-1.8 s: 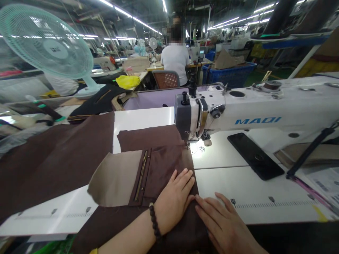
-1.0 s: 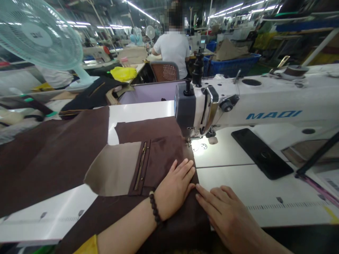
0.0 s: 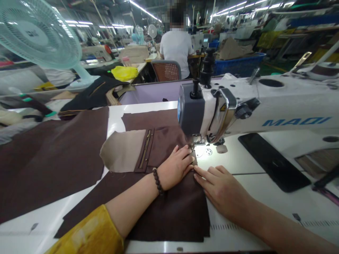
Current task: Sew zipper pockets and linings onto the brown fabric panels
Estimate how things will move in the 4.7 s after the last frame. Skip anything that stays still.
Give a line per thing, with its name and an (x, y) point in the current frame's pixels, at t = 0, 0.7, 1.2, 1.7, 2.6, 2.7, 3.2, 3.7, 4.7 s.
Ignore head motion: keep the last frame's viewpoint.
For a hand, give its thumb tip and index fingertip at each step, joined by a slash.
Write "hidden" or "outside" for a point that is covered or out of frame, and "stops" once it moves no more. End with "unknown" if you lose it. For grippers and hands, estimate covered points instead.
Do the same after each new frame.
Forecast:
brown fabric panel with zipper pocket and beige lining: (149, 176) (146, 164) (145, 161) (144, 158) (149, 163) (149, 163) (149, 161) (149, 157) (148, 155)
left hand: (192, 165)/(194, 162) (191, 156)/(191, 155) unknown
right hand: (203, 184)/(194, 174) (199, 172)/(191, 166) unknown

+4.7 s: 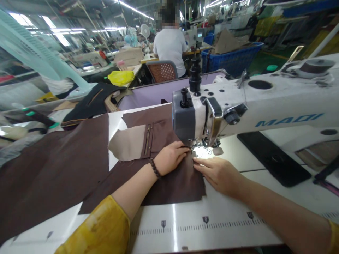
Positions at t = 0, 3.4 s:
brown fabric panel with zipper pocket and beige lining: (149, 160) (179, 203)
left hand: (184, 150)/(187, 148) (183, 196)/(185, 181)
right hand: (204, 170)/(194, 168) (208, 240)/(192, 216)

